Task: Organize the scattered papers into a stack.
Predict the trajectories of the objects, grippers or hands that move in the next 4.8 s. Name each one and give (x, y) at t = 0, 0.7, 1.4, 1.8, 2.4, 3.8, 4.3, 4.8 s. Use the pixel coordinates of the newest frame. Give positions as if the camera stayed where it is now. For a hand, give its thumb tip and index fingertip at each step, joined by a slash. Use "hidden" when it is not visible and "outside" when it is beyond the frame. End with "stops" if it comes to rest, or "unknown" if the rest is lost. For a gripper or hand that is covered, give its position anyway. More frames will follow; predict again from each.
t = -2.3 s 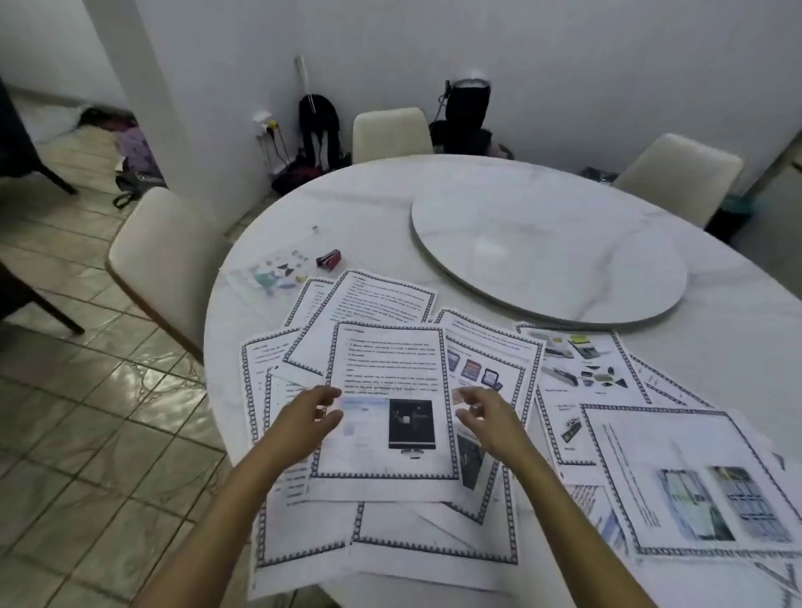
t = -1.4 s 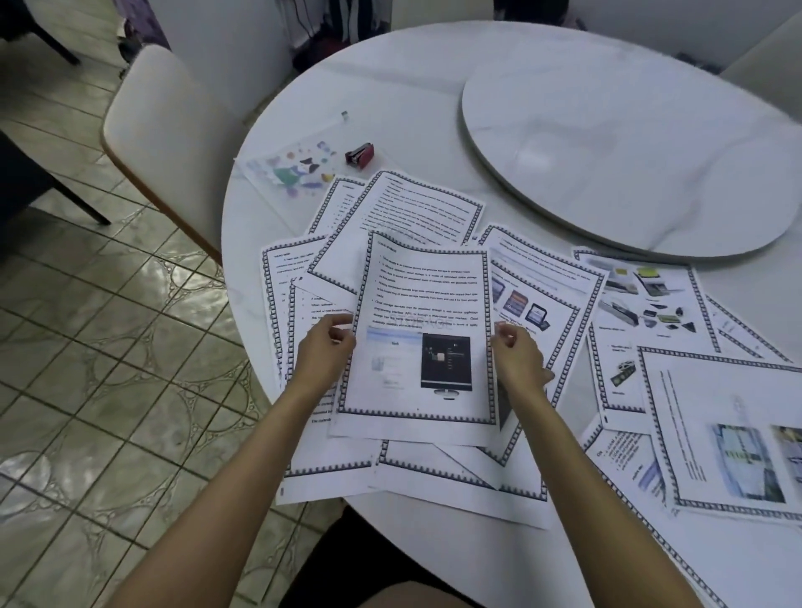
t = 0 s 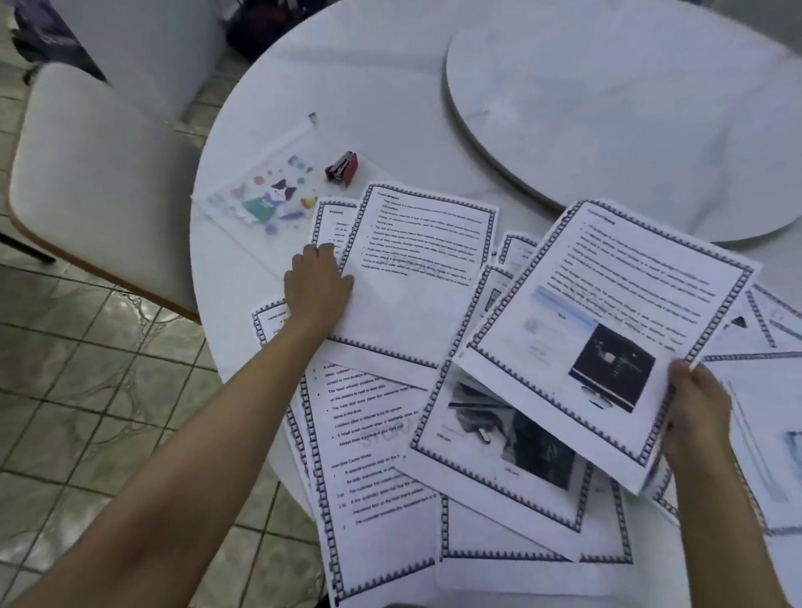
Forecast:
cloud storage sheet with monitor picture: (608, 332) (553, 300) (441, 358) (499, 281) (715, 332) (614, 343) (673, 345) (736, 361)
bordered sheet half filled with text: (407, 278) (384, 211) (432, 484) (476, 466) (653, 496) hidden hidden hidden
sheet with memory card pictures: (508, 420) (508, 420) (508, 420) (508, 420) (520, 408) hidden hidden hidden
bordered sheet with bullet text: (508, 533) (508, 533) (508, 533) (508, 533) (508, 533) (508, 533) (507, 451) (522, 457)
left hand: (346, 271)/(327, 246) (299, 199)/(301, 186) (379, 349)/(373, 322) (417, 303)/(418, 281) (478, 375)/(433, 341) (529, 371)/(542, 353) (470, 421)/(438, 378) (470, 397)/(467, 394)
right hand: (677, 359)/(658, 358) (624, 322)/(604, 322) (505, 350)/(502, 358) (560, 327)/(558, 324) outside/(770, 367) (690, 363)/(673, 347) (764, 369)/(743, 357) outside/(777, 377)

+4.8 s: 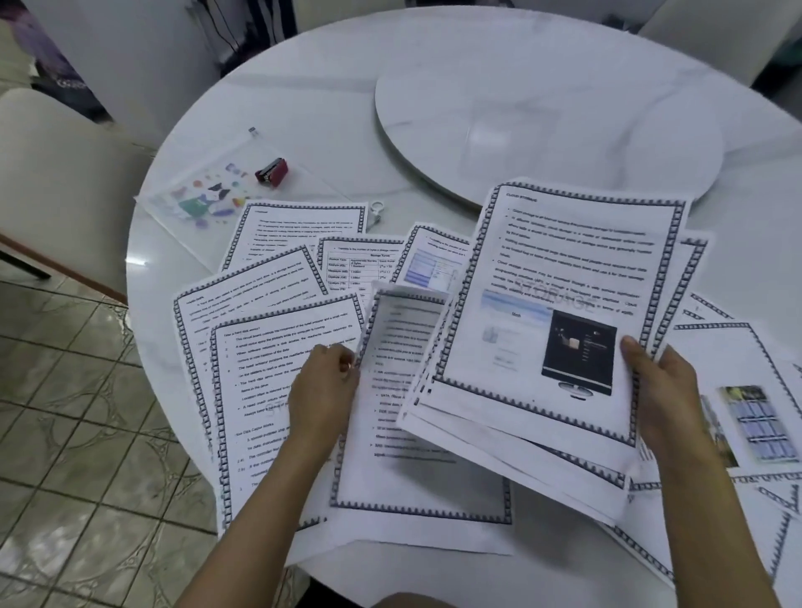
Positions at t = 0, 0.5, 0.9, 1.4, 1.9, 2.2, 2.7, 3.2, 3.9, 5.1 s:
cloud storage sheet with monitor picture: (566, 313) (465, 271) (450, 241) (416, 272) (463, 271) (470, 273) (337, 295) (356, 313) (341, 273) (413, 291)
bordered sheet with bullet text: (407, 420) (381, 471) (343, 442) (363, 469) hidden hidden hidden hidden hidden hidden
bordered sheet with numbered list: (269, 414) (269, 414) (269, 414) (269, 414) (313, 422) (319, 424) (240, 277) (272, 292) hidden hidden
hard disk text sheet with two-column list: (238, 301) (238, 301) (238, 301) (238, 301) (238, 301) (238, 301) (238, 301) (238, 301) (238, 301) (260, 371)
left hand: (353, 361)/(353, 360) (344, 293)/(346, 289) (328, 262)/(336, 263) (255, 325)/(268, 319) (227, 385)/(202, 373) (217, 372)/(215, 370) (212, 302)/(211, 303) (255, 301)/(267, 302) (268, 262)/(273, 243) (186, 413)/(151, 406)
right hand: (634, 330)/(613, 331) (545, 292)/(535, 278) (523, 278)/(545, 259) (470, 292)/(480, 274) (505, 298)/(521, 288) (512, 292)/(516, 291) (376, 307)/(405, 290) (404, 305)/(414, 300) (382, 300)/(404, 299) (454, 297)/(471, 279)

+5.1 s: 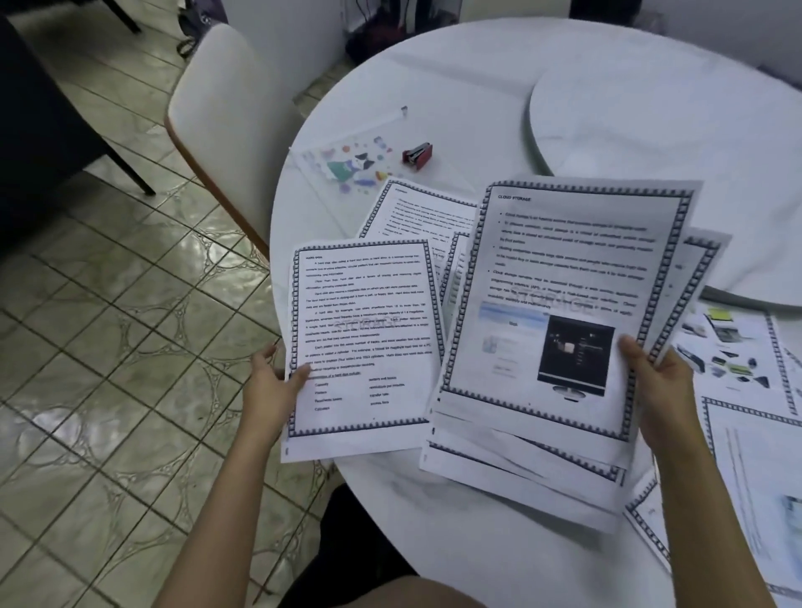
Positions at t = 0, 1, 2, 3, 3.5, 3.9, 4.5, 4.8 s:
cloud storage sheet with monitor picture: (566, 313) (443, 278) (513, 244) (580, 315) (752, 426) (758, 436) (759, 436) (748, 439)
hard disk text sheet with two-column list: (363, 341) (320, 338) hidden hidden hidden hidden hidden hidden
sheet with hard drive diagram: (620, 331) (620, 331) (620, 331) (588, 339) (576, 343) (596, 349) stops
left hand: (307, 363)/(274, 346) (328, 309)/(347, 300) (413, 263)/(407, 234) (486, 312)/(482, 292) (531, 346)/(508, 304) (550, 347)/(521, 298) (542, 356)/(500, 300) (545, 356)/(497, 299)
right hand: (639, 336)/(623, 317) (514, 295)/(510, 290) (571, 295)/(566, 290) (633, 359)/(630, 349) outside outside outside outside

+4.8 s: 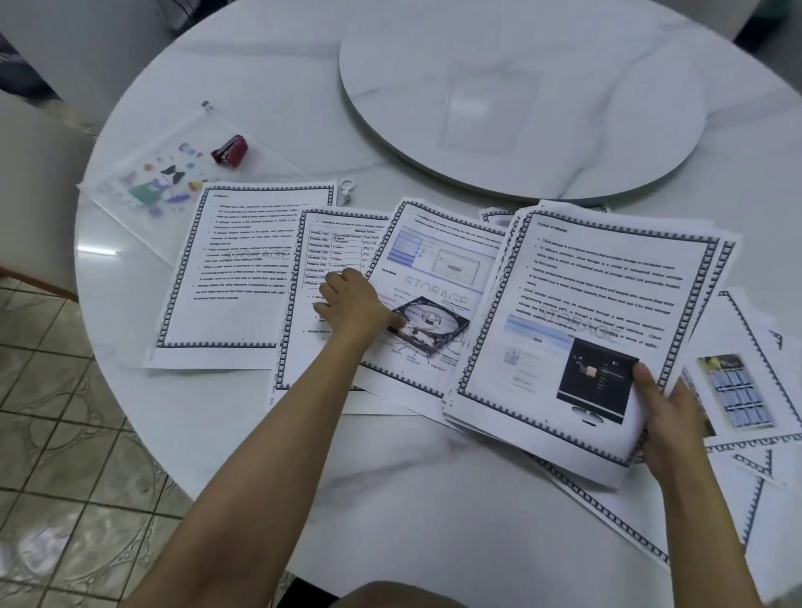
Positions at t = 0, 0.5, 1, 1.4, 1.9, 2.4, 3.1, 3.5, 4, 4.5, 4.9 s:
cloud storage sheet with monitor picture: (586, 336) (583, 329) (465, 342) (471, 330) (490, 340) (598, 285) (477, 290) (431, 303) (423, 314) (448, 300) (453, 286)
sheet with hard drive diagram: (432, 301) (431, 309) (400, 466) (396, 213) (420, 201) (543, 131) hidden hidden hidden hidden hidden
bordered sheet with a table: (320, 307) (320, 307) (320, 307) (320, 307) (320, 307) (361, 307) (331, 208) (338, 221) (305, 240) (318, 251) (332, 233)
storage text sheet with bullet paragraphs: (238, 270) (238, 270) (238, 270) (238, 270) (238, 270) (238, 270) (238, 270) (238, 270) (238, 270) (262, 277) (250, 275)
left hand: (406, 320)/(346, 278) (393, 306)/(381, 286) (368, 304)/(386, 308) (406, 316)/(403, 279) (411, 308)/(419, 284) (329, 324)/(284, 301) (313, 279)/(327, 264) (316, 293)/(337, 277) (268, 285)/(284, 278) (220, 294)/(178, 261) (167, 285)/(175, 288)
right hand: (646, 363)/(639, 342) (640, 360)/(632, 337) (524, 359)/(511, 338) (532, 345)/(529, 335) (549, 356)/(540, 338) (643, 333)/(634, 329) (525, 312)/(506, 313) (492, 327)/(477, 318) (459, 322)/(447, 321) (474, 302)/(508, 288) (481, 289)/(525, 280)

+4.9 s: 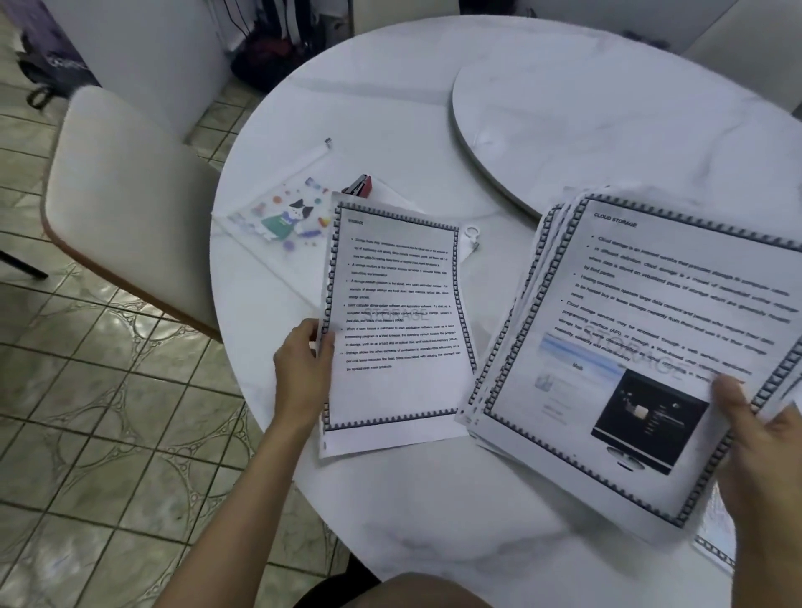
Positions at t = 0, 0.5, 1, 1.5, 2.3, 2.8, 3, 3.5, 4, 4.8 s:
cloud storage sheet with monitor picture: (652, 357) (611, 341) (623, 351) (753, 381) outside (800, 446) (775, 436) (691, 415) (643, 418) (529, 424)
bordered sheet with a table: (526, 295) (469, 290) (467, 318) (508, 372) (477, 324) stops
storage text sheet with bullet paragraphs: (395, 320) (331, 325) (326, 330) stops
left hand: (328, 328)/(330, 329) (264, 288)/(263, 269) (466, 343)/(480, 342) (458, 349)/(455, 348) (556, 377)/(572, 371) (562, 399)/(555, 382) (534, 376)/(538, 379) (497, 357)/(521, 359) (484, 357)/(498, 353) (436, 383)/(458, 390)
right hand: (736, 375)/(723, 357) (673, 352)/(658, 331) (671, 365)/(655, 348) outside outside (783, 398)/(761, 382) (760, 392)/(745, 378) (705, 391)/(693, 371) (707, 399)/(658, 365) (586, 404)/(576, 390)

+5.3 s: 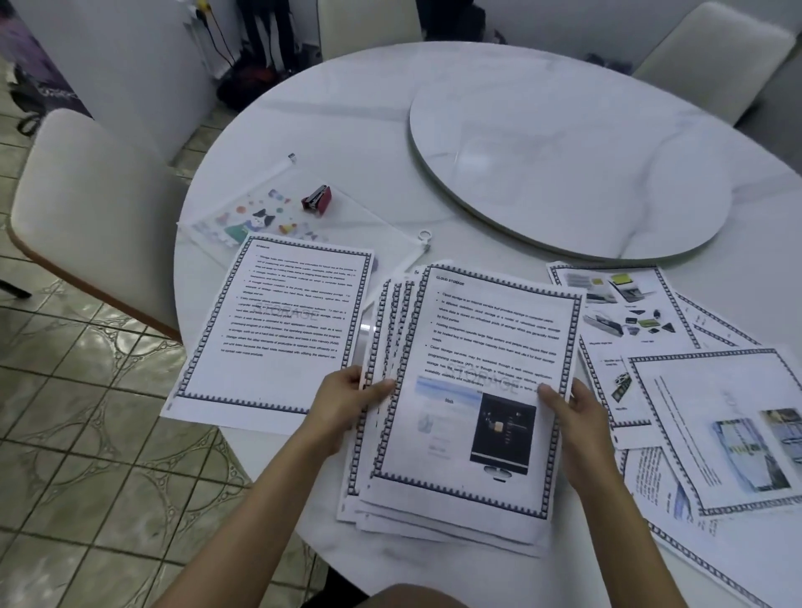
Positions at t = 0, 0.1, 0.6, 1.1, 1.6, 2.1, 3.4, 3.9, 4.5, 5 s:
cloud storage sheet with monitor picture: (479, 391) (487, 389) (586, 408) (634, 443) (609, 435) stops
hard disk text sheet with two-column list: (373, 401) (378, 404) (421, 401) (422, 392) (327, 351) (379, 345) (552, 316) (516, 313) (501, 300) (555, 336)
storage text sheet with bullet paragraphs: (278, 326) (278, 326) (278, 326) (278, 326) (278, 326) (278, 326) (300, 338) (297, 272) (289, 307) (288, 334)
left hand: (392, 380)/(388, 379) (390, 372)/(394, 379) (390, 369)/(383, 384) (351, 365)/(351, 375) (245, 344)/(257, 342) (296, 325)/(310, 321) (235, 311)/(225, 307) (216, 261)/(217, 258) (216, 294)/(222, 289) (218, 299)/(201, 277)
right hand: (541, 384)/(544, 370) (549, 376)/(556, 373) (632, 393)/(632, 381) (687, 432)/(693, 432) (653, 404)/(672, 386) (436, 346)/(425, 344) (574, 348)/(575, 344) (539, 341)/(540, 334) (529, 317)/(530, 313) (587, 359)/(594, 355)

